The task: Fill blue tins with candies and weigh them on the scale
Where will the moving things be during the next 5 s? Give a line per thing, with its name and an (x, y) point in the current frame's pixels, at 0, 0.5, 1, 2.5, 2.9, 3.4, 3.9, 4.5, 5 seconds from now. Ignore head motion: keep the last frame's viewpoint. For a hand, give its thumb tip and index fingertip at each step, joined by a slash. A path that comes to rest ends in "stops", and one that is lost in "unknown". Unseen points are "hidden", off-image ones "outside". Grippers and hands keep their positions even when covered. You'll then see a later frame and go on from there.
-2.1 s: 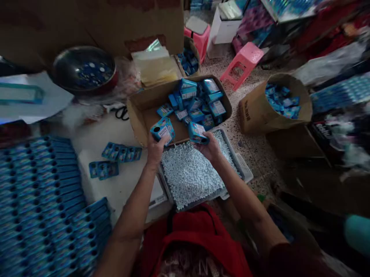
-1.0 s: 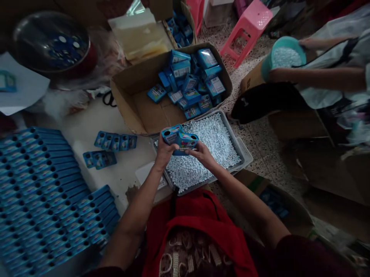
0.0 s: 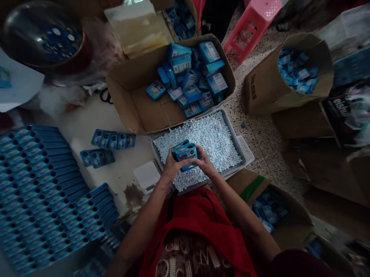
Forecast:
blue candy tin: (182, 149) (160, 150) (176, 148) (175, 146) (176, 148) (181, 148) (177, 148) (175, 149) (182, 144)
blue candy tin: (187, 156) (164, 156) (177, 153) (178, 152) (176, 156) (182, 155) (180, 156) (178, 156) (183, 150)
left hand: (193, 160)/(180, 149) (168, 160)/(157, 149) (177, 158)/(173, 148) (177, 157)/(174, 143) (171, 158)/(172, 149) (184, 159)/(183, 145) (181, 159)/(178, 146) (175, 160)/(173, 146) (178, 153)/(178, 144)
right hand: (189, 159)/(191, 146) (179, 139)/(176, 138) (186, 141)/(186, 138) (198, 147)/(186, 150) (207, 147)/(212, 140) (206, 137)/(199, 139) (206, 137)/(198, 141) (201, 152)/(195, 145) (188, 133)/(190, 131)

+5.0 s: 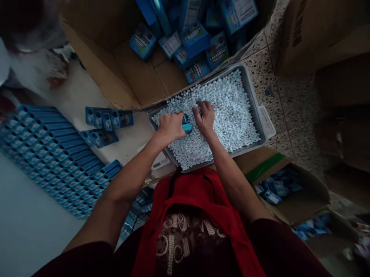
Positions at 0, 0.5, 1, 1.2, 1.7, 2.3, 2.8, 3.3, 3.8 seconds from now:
blue candy tin: (185, 121) (184, 127) (185, 124) (179, 122) (180, 122) (172, 127) (170, 123) (158, 120) (169, 125)
blue candy tin: (187, 128) (185, 137) (188, 133) (182, 130) (181, 133) (174, 137) (173, 133) (163, 128) (173, 133)
left hand: (181, 131)/(181, 120) (194, 137)/(183, 121) (188, 135)/(182, 119) (188, 134)/(177, 118) (186, 138)/(177, 120) (180, 141)/(170, 122) (178, 140)/(169, 119) (169, 134)/(157, 117) (181, 135)/(166, 119)
right hand: (192, 106)/(195, 103) (224, 106)/(210, 113) (205, 111)/(192, 116) (196, 125)/(186, 126) (189, 133)/(188, 118) (211, 128)/(211, 124) (205, 119)/(207, 112) (185, 122)/(193, 120) (196, 108)/(195, 119)

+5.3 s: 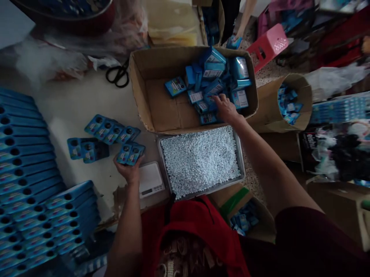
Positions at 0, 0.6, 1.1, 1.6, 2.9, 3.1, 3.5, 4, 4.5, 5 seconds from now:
blue candy tin: (202, 106) (207, 106) (205, 114) (204, 143) (169, 147) (171, 150) (170, 146) (177, 143) (191, 145) (187, 156)
blue candy tin: hidden (236, 119) (239, 134) (216, 139) (170, 154) (172, 157) (170, 153) (177, 150) (190, 152) (189, 163)
left hand: (143, 152)/(120, 153) (198, 116)/(201, 103) (204, 121)/(201, 111) (208, 122)/(197, 134) (172, 164)/(163, 150) (175, 165)/(166, 151) (173, 160)/(164, 148) (175, 157)/(169, 143) (188, 158)/(190, 144) (191, 167)/(186, 152)
right hand: (220, 113)/(214, 97) (240, 120)/(237, 121) (243, 142)/(238, 135) (223, 151)/(219, 146) (181, 148)/(173, 146) (181, 147)/(174, 143) (195, 139)/(192, 137) (201, 140)/(201, 134) (209, 142)/(202, 144) (226, 149)/(216, 150)

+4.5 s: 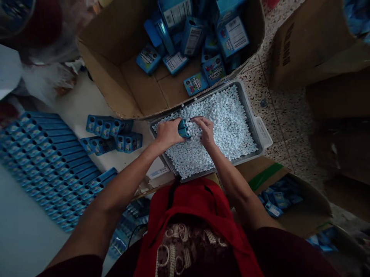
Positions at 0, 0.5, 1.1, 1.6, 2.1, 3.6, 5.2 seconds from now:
blue candy tin: (183, 125) (178, 138) (176, 133) (182, 134) (185, 139) (170, 138) (97, 164)
blue candy tin: (184, 133) (181, 145) (179, 141) (182, 142) (186, 147) (174, 147) (107, 159)
left hand: (183, 139)/(182, 124) (185, 149)/(176, 134) (181, 144)/(173, 130) (179, 145)/(180, 134) (189, 150)/(183, 133) (178, 150)/(166, 136) (110, 152)/(113, 147)
right hand: (196, 117)/(192, 121) (203, 121)/(195, 126) (189, 143)/(179, 136) (200, 134)/(200, 127) (220, 122)/(204, 124) (195, 122)/(197, 125) (173, 60)/(168, 42)

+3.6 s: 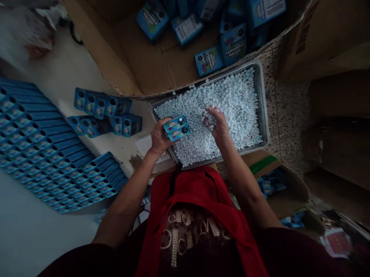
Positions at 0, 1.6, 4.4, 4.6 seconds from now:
blue candy tin: (175, 124) (91, 147) hidden hidden
blue candy tin: (179, 133) (102, 143) hidden hidden
left hand: (183, 137)/(170, 120) (106, 135)/(109, 130) (159, 141)/(160, 134) (163, 145)/(164, 135)
right hand: (205, 107)/(205, 111) (187, 22)/outside (191, 147)/(195, 127) (190, 147)/(193, 128)

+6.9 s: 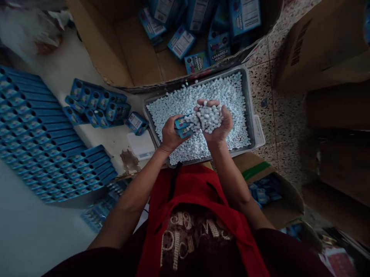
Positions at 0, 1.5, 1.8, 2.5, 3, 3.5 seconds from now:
blue candy tin: (183, 123) (180, 117) (174, 120) (172, 120) (167, 120) (166, 123)
blue candy tin: (186, 132) (181, 124) (177, 130) (176, 129) (169, 131) (167, 133)
left hand: (197, 134)/(181, 116) (178, 130)/(176, 115) (186, 134)/(173, 115) (186, 130)/(172, 115) (176, 140)/(167, 115) (175, 140)/(165, 118)
right hand: (224, 104)/(207, 106) (176, 110)/(180, 108) (216, 101)/(202, 109) (191, 108)/(179, 119) (187, 138)/(192, 126) (205, 106)/(197, 113)

